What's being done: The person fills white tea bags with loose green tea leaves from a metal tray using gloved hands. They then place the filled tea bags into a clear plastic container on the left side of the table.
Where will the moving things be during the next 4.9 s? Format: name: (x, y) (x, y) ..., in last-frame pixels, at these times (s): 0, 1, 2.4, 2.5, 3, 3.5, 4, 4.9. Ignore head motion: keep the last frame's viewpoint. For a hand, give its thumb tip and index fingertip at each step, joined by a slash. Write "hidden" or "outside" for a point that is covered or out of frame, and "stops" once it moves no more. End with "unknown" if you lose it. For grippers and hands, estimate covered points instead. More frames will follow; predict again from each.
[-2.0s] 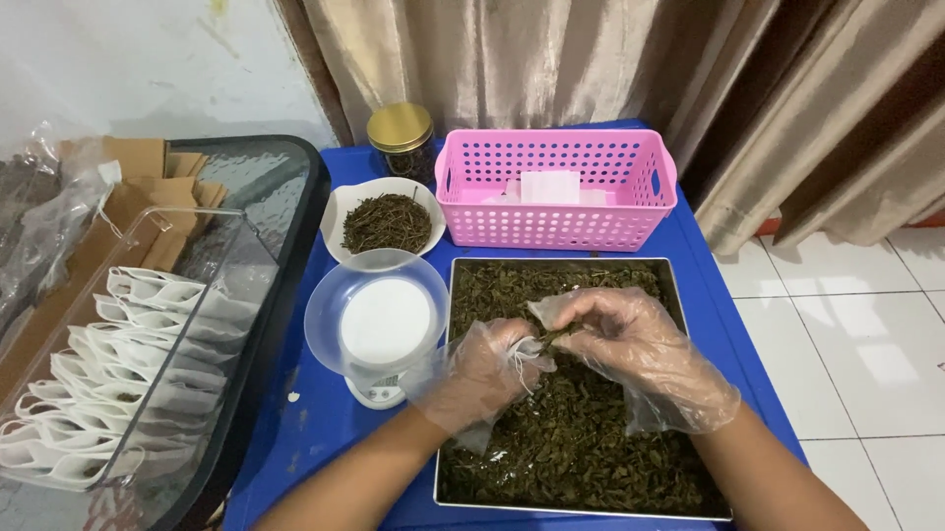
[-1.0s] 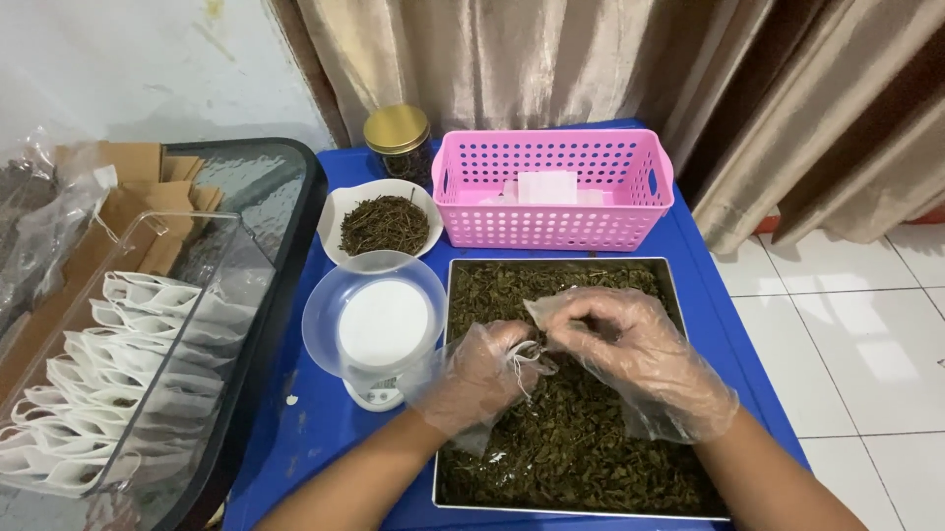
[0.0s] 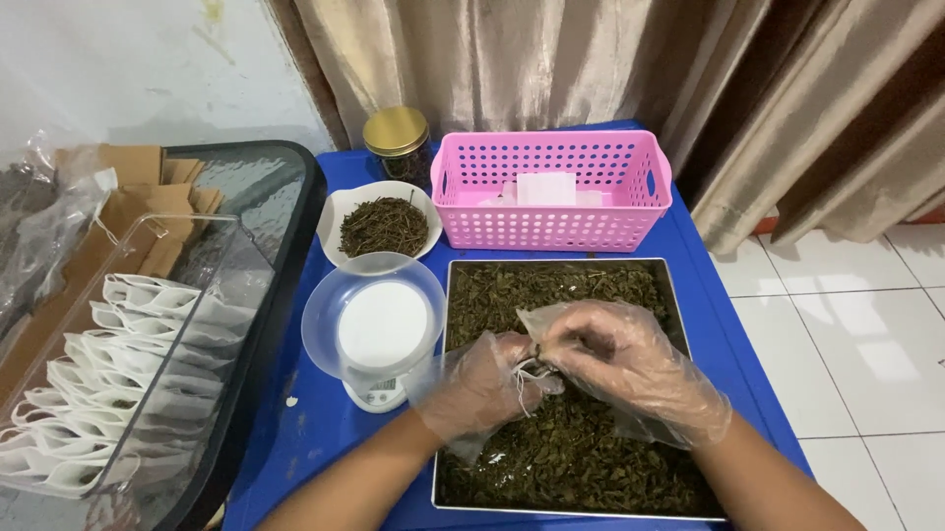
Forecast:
white drawstring tea bag: (534, 373) (530, 364) (533, 367) (533, 366) (530, 353) (529, 333) (530, 337) (525, 340)
left hand: (561, 385)/(543, 361) (570, 371)/(559, 356) (549, 377)/(543, 369) (547, 378)/(545, 365) (557, 367)/(548, 346) (541, 346)/(533, 337) (546, 353)/(537, 337) (536, 345)/(529, 335)
right hand: (549, 362)/(540, 343) (552, 347)/(542, 344) (575, 316)/(569, 306) (563, 336)/(555, 335) (553, 349)/(546, 348) (558, 328)/(556, 335) (547, 338)/(555, 340) (550, 348)/(554, 352)

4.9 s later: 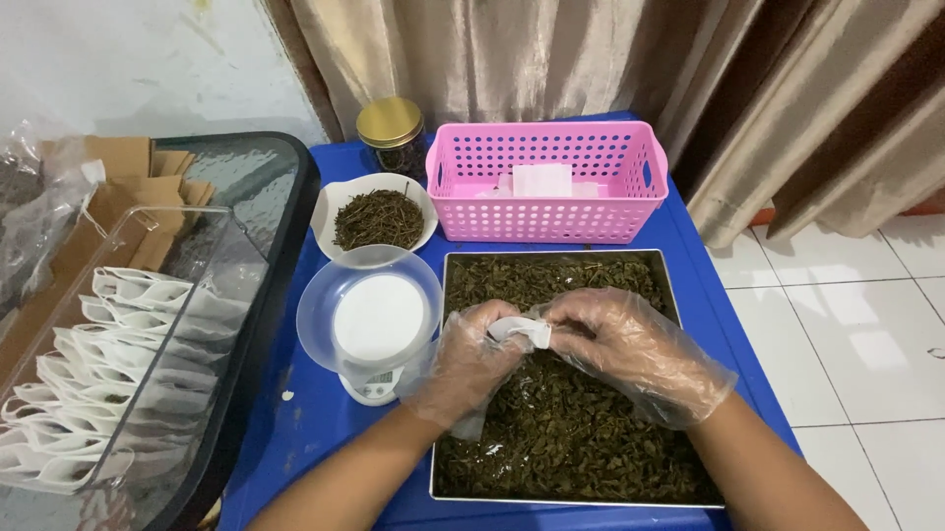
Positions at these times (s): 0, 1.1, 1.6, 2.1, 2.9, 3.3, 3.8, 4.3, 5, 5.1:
white drawstring tea bag: (523, 332) (528, 310) (525, 331) (532, 345) (523, 343) (519, 348) (523, 365) (528, 369) (534, 369) (535, 375)
left hand: (533, 337)/(526, 327) (521, 330)/(524, 323) (544, 349)/(537, 314) (537, 359)/(541, 323) (538, 366)/(537, 334) (537, 372)/(544, 345) (540, 380)/(546, 356) (541, 386)/(533, 367) (542, 382)/(533, 371) (543, 388)/(537, 376)
right hand: (547, 339)/(551, 343) (574, 287)/(566, 264) (553, 336)/(535, 333) (543, 339)/(552, 345) (536, 353)/(531, 352) (544, 348)/(534, 351) (531, 371)/(518, 373) (548, 366)/(524, 381) (652, 243)/(637, 222) (653, 244)/(637, 234)

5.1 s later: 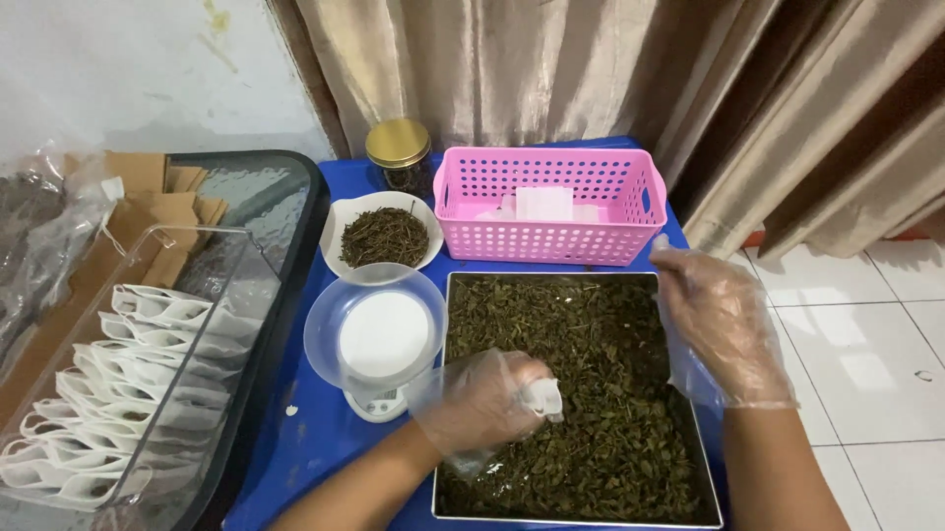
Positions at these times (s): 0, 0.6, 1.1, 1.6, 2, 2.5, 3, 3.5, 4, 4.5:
white drawstring tea bag: (540, 397) (553, 436) (553, 436) (538, 383) (530, 371) (530, 371) (532, 374) (527, 373) (538, 340) (530, 332)
left hand: (548, 410)/(542, 398) (546, 429)/(540, 429) (545, 433)/(540, 428) (536, 397)/(544, 388) (537, 387)/(531, 383) (548, 383)/(535, 375) (542, 392)/(537, 371) (548, 385)/(530, 378) (536, 357)/(539, 333) (512, 341)/(516, 328)
right hand: (656, 274)/(641, 263) (603, 339)/(571, 311) (569, 349)/(552, 307) (573, 343)/(557, 329) (576, 340)/(551, 331) (549, 377)/(540, 370) (556, 366)/(547, 350) (556, 374)/(536, 372) (571, 336)/(548, 327) (570, 351)/(549, 328)

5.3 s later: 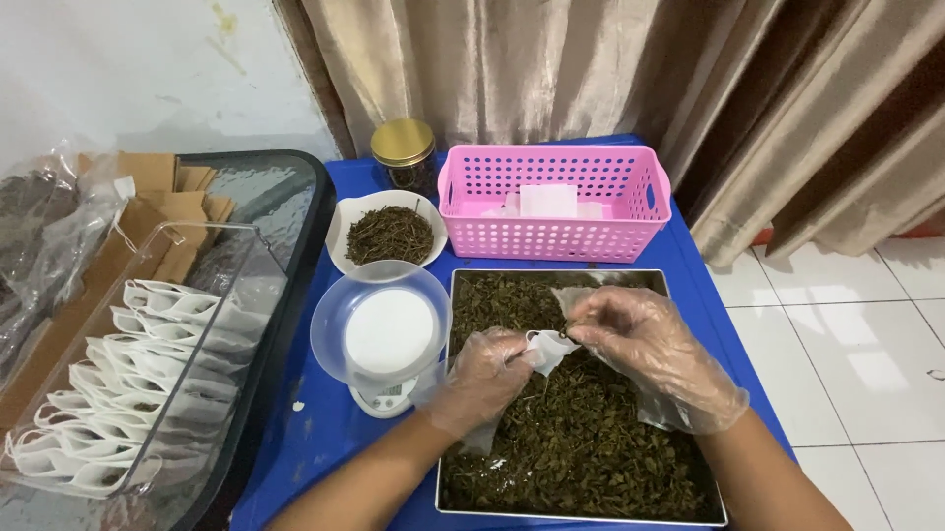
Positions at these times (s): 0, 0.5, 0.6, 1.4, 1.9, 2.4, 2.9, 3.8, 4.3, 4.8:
white drawstring tea bag: (548, 350) (548, 347) (545, 343) (531, 328) (534, 331) (548, 350) (548, 350) (537, 349) (543, 347) (542, 354)
left hand: (538, 359)/(530, 360) (539, 356)/(539, 352) (533, 350)/(535, 346) (514, 339)/(517, 325) (519, 340)/(519, 327) (543, 356)/(541, 348) (538, 355)/(538, 353) (534, 351)/(540, 336) (532, 341)/(532, 328) (534, 340)/(530, 337)
right hand: (562, 339)/(560, 319) (574, 323)/(565, 317) (578, 315)/(564, 303) (595, 306)/(587, 294) (586, 311)/(574, 298) (568, 333)/(565, 321) (559, 333)/(559, 321) (554, 356)/(541, 348) (565, 342)/(551, 341) (567, 335)/(544, 330)

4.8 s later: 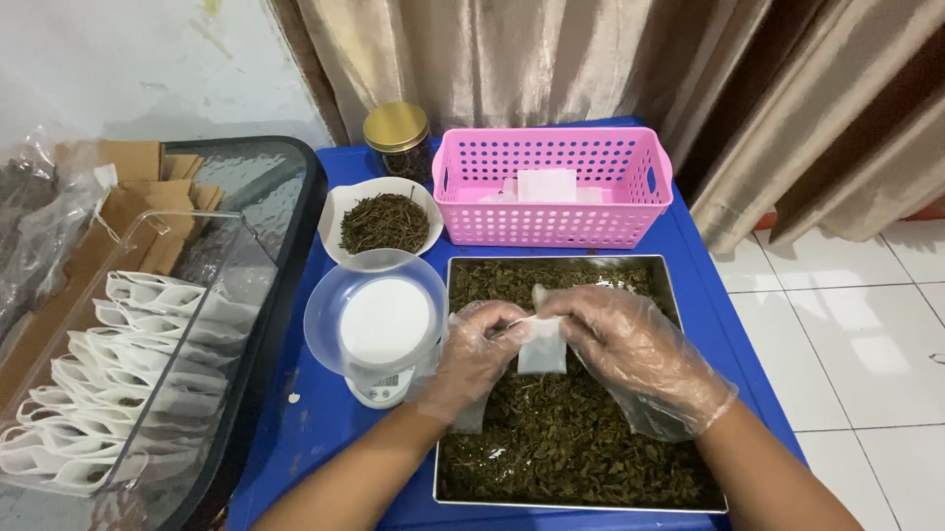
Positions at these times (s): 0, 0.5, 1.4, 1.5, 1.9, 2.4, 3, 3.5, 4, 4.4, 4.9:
white drawstring tea bag: (540, 344) (530, 329) (509, 308) (508, 305) (509, 307) (512, 307) (516, 314) (536, 337) (536, 343) (535, 338) (530, 335)
left hand: (532, 328)/(528, 325) (544, 343)/(540, 324) (512, 317)/(514, 304) (513, 315)/(509, 296) (520, 317)/(504, 294) (520, 314)/(505, 290) (533, 321)/(518, 296) (539, 349)/(532, 335) (542, 353)/(538, 338) (543, 350)/(539, 336) (550, 349)/(539, 333)
right hand: (566, 324)/(541, 319) (560, 324)/(549, 328) (521, 421)/(505, 419) (506, 452)/(488, 435) (588, 329)/(545, 304) (601, 291)/(579, 287) (573, 306)/(572, 309) (574, 317)/(570, 309) (562, 326)/(552, 317) (556, 322)/(552, 323) (552, 337)/(541, 322)

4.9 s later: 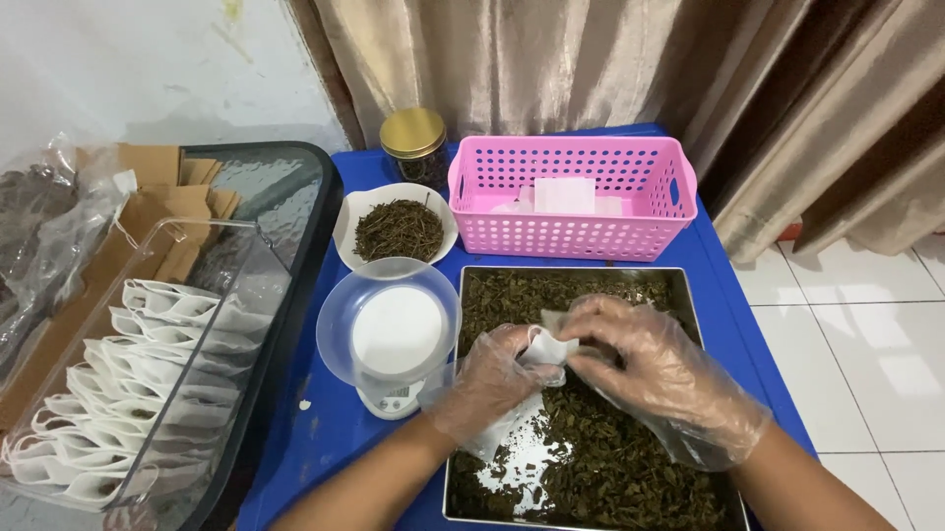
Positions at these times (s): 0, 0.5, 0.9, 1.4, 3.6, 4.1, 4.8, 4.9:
white drawstring tea bag: (546, 353) (550, 346) (564, 354) (547, 349) (536, 324) (549, 349) stops
left hand: (566, 366)/(555, 349) (566, 362)/(556, 335) (568, 360)/(562, 338) (540, 337)/(544, 342) (537, 338)/(531, 314) (551, 375)/(550, 340) stops
right hand: (570, 358)/(560, 342) (583, 337)/(572, 330) (585, 341)/(566, 338) (571, 355)/(551, 334) (560, 366)/(544, 366) (582, 320)/(567, 301) (574, 334)/(569, 311) (570, 333)/(566, 316)

